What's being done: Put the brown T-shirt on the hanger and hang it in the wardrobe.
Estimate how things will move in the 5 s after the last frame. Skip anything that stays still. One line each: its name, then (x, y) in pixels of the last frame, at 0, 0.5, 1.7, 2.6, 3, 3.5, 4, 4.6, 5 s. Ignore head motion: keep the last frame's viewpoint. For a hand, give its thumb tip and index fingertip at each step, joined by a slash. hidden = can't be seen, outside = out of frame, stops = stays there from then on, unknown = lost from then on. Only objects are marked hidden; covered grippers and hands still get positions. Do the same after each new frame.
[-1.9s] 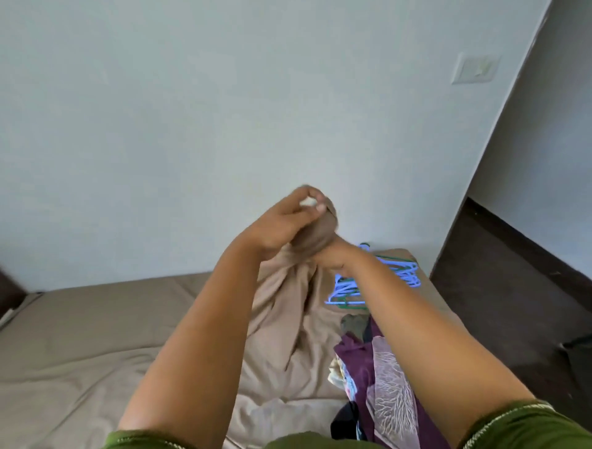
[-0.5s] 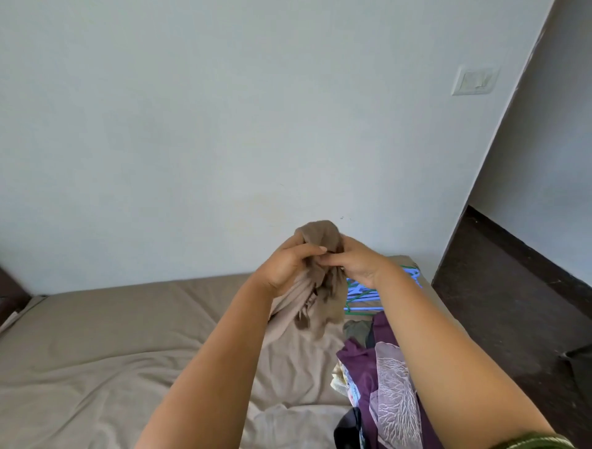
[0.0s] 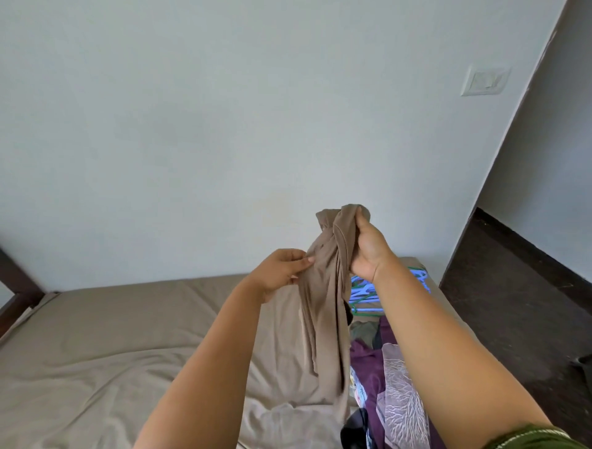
brown T-shirt with orange print: (328, 296) (320, 292) (328, 296) (347, 333) (347, 329) (351, 329) (348, 321) (332, 318) (311, 306)
green plastic hanger: (368, 310) (368, 310) (368, 310) (368, 310) (388, 302) (388, 293) (389, 233) (340, 233) (338, 230)
left hand: (318, 260)/(315, 268) (338, 244)/(306, 226) (310, 234)/(308, 228) (342, 286)/(343, 292) (340, 299)/(338, 301) (347, 296)/(344, 298) (332, 266)/(334, 274) (310, 252)/(317, 256) (294, 216)/(289, 241)
right hand: (355, 208)/(329, 216) (348, 209)/(331, 214) (313, 229)/(322, 223) (386, 301)/(384, 299) (397, 302)/(401, 286) (394, 287)/(396, 290) (406, 239)/(400, 256) (366, 228)/(365, 243) (354, 223)/(347, 238)

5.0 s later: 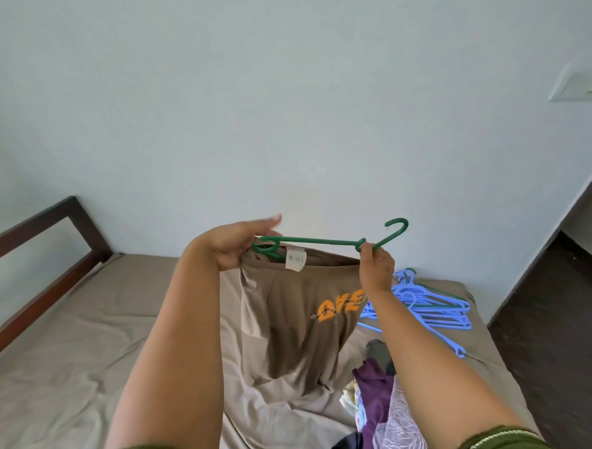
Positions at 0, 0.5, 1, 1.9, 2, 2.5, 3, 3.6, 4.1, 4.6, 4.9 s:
brown T-shirt with orange print: (298, 319) (299, 319) (293, 324) (295, 301) (298, 300) (269, 311) (284, 318) (270, 317) (243, 316) (233, 314) (234, 316)
green plastic hanger: (352, 244) (328, 248) (293, 243) (329, 215) (331, 216) (307, 229) (295, 221) (268, 229) (240, 220) (224, 222) (222, 219)
left hand: (287, 226)/(287, 249) (259, 239)/(279, 230) (285, 233)/(301, 208) (217, 227)/(224, 215) (216, 221)/(225, 211) (198, 188)/(204, 174) (267, 217)/(255, 228) (240, 224)/(232, 238) (216, 222)/(204, 239) (200, 224)/(190, 240) (197, 221)/(194, 235)
right hand: (366, 241)/(356, 255) (339, 237)/(341, 258) (295, 242)/(296, 249) (332, 208)/(330, 228) (337, 209)/(333, 228) (311, 225)/(310, 236) (321, 203)/(321, 214) (311, 245)/(318, 263) (290, 240)/(295, 245) (295, 223)/(295, 228) (279, 233)/(284, 207)

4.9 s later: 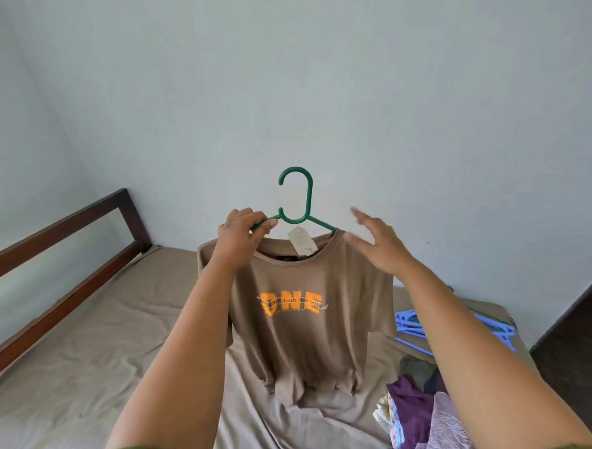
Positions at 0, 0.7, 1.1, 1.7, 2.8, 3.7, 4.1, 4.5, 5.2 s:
brown T-shirt with orange print: (301, 315) (294, 312) (304, 301) (420, 399) hidden hidden hidden hidden hidden
green plastic hanger: (295, 219) (297, 214) (322, 196) (583, 283) hidden hidden hidden hidden hidden
left hand: (271, 220)/(266, 233) (274, 213)/(271, 224) (251, 227)/(246, 231) (375, 210)/(380, 211) unknown
right hand: (346, 237)/(350, 212) (329, 238)/(331, 233) (365, 209)/(369, 214) outside unknown

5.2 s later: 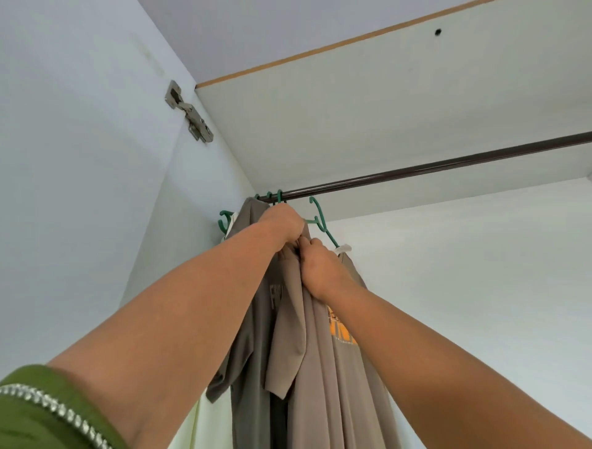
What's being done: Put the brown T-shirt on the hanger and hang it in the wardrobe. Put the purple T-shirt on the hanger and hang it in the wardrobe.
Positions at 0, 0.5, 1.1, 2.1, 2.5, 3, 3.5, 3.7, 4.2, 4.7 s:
brown T-shirt with orange print: (328, 366) (310, 335) (301, 369) outside outside hidden hidden hidden hidden hidden
green plastic hanger: (321, 225) (316, 217) (312, 229) (322, 180) hidden hidden hidden hidden hidden hidden
left hand: (290, 223)/(293, 233) (294, 201)/(282, 207) (269, 243)/(255, 232) outside unknown
right hand: (305, 256)/(300, 252) (293, 230)/(291, 228) (261, 258)/(269, 243) outside unknown

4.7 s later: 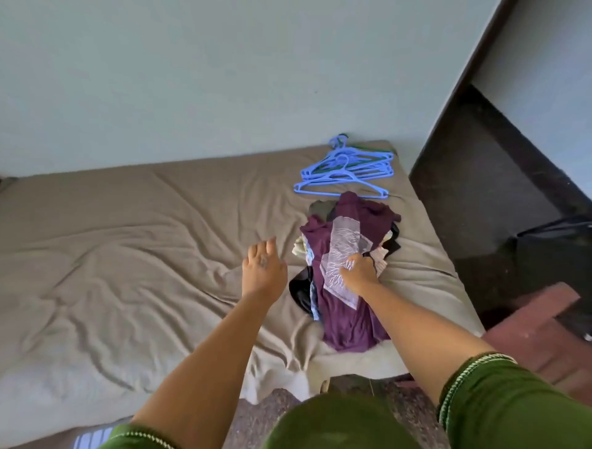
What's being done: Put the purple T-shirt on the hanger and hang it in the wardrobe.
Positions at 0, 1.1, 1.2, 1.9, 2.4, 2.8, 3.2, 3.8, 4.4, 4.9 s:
purple T-shirt with tree print: (347, 268) (319, 267) (306, 250) (260, 182) (249, 176) (233, 145) (245, 171) (229, 180) (236, 150) (260, 199)
left hand: (283, 262)/(272, 237) (308, 237)/(305, 226) (309, 245)/(308, 224) (229, 108)/(232, 107) (160, 75)/(167, 84) (161, 34)/(169, 48) (180, 60)/(185, 71) (120, 8)/(128, 21) (182, 68)/(179, 61) (219, 102)/(223, 116)
right hand: (342, 269)/(348, 260) (315, 210)/(317, 207) (308, 186)/(304, 187) (251, 128)/(243, 133) (262, 78)/(273, 108) (229, 67)/(215, 58) (174, 11)/(200, 55) (182, 133)/(197, 86) outside/(141, 7) (268, 82)/(274, 105)

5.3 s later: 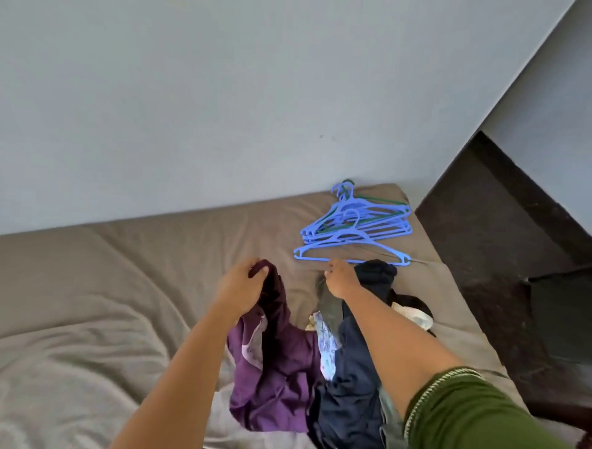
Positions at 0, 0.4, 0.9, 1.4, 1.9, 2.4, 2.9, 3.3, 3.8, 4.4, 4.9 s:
purple T-shirt with tree print: (270, 356) (274, 318) (276, 318) (243, 412) outside outside outside outside outside outside outside
blue plastic hanger: (352, 245) (350, 246) (323, 226) (295, 308) (228, 219) (314, 72) (163, 2) (263, 22) (261, 89) (196, 201) (159, 219)
left hand: (266, 267)/(268, 274) (254, 268)/(257, 275) (278, 258)/(266, 257) (222, 215)/(202, 261) (93, 283)/(87, 225) outside/(11, 223) outside outside outside unknown
right hand: (328, 270)/(330, 269) (328, 263)/(326, 252) (306, 244)/(300, 239) (303, 270)/(335, 234) (283, 213)/(307, 201) (283, 41)/(276, 121) (165, 33)/(256, 91) (206, 54)/(246, 129) (180, 73)/(220, 131) (224, 169)/(315, 155) (145, 179)/(271, 142)

